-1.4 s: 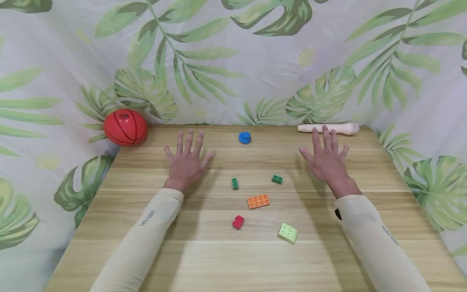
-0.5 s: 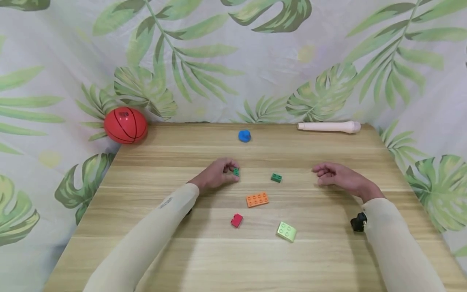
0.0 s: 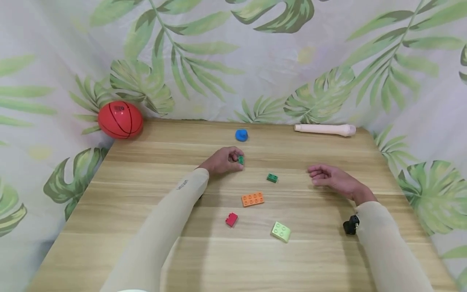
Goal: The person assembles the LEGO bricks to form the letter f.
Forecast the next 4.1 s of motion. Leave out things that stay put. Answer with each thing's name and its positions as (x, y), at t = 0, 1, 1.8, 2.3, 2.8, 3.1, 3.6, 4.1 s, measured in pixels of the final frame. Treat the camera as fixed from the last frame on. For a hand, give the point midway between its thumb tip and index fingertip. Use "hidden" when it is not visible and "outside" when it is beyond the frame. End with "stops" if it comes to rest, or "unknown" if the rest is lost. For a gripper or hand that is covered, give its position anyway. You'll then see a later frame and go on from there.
small dark green brick: (272, 178) (272, 178) (273, 180) (272, 179) (263, 169) (248, 159) (243, 157) (242, 159)
right hand: (300, 175) (265, 176) (264, 181) (263, 181) (254, 171) (240, 162) (234, 157) (231, 162)

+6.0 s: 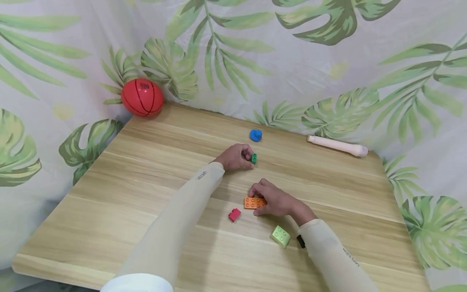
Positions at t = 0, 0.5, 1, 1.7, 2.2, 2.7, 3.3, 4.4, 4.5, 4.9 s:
flat orange brick: (255, 203) (257, 199) (274, 186) (276, 184) (273, 176) (259, 157) stops
right hand: (244, 204) (246, 200) (262, 187) (264, 185) (262, 176) (249, 157) (246, 159) (257, 164) (261, 170) (239, 197)

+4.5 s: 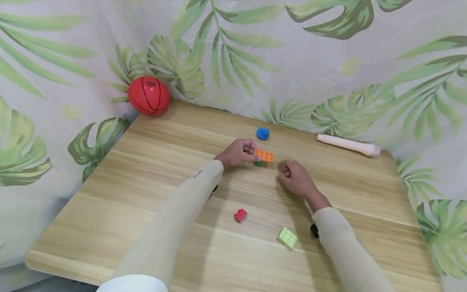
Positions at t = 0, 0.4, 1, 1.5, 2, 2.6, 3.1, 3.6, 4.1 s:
small red brick: (240, 215) (240, 215) (250, 210) (256, 207) (277, 173) (266, 150) stops
right hand: (268, 170) (245, 197) (239, 213) (247, 209) (263, 174) (255, 151) stops

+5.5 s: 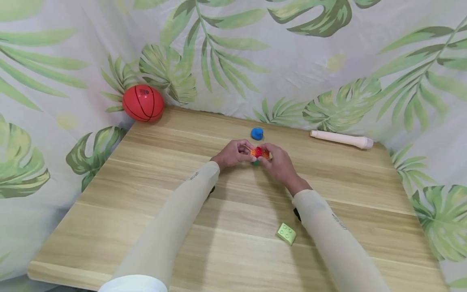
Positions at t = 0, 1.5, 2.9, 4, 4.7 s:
lime green brick: (286, 234) (285, 225) (261, 148) stops
right hand: (250, 153) (275, 228) (252, 149) (253, 149) (258, 155)

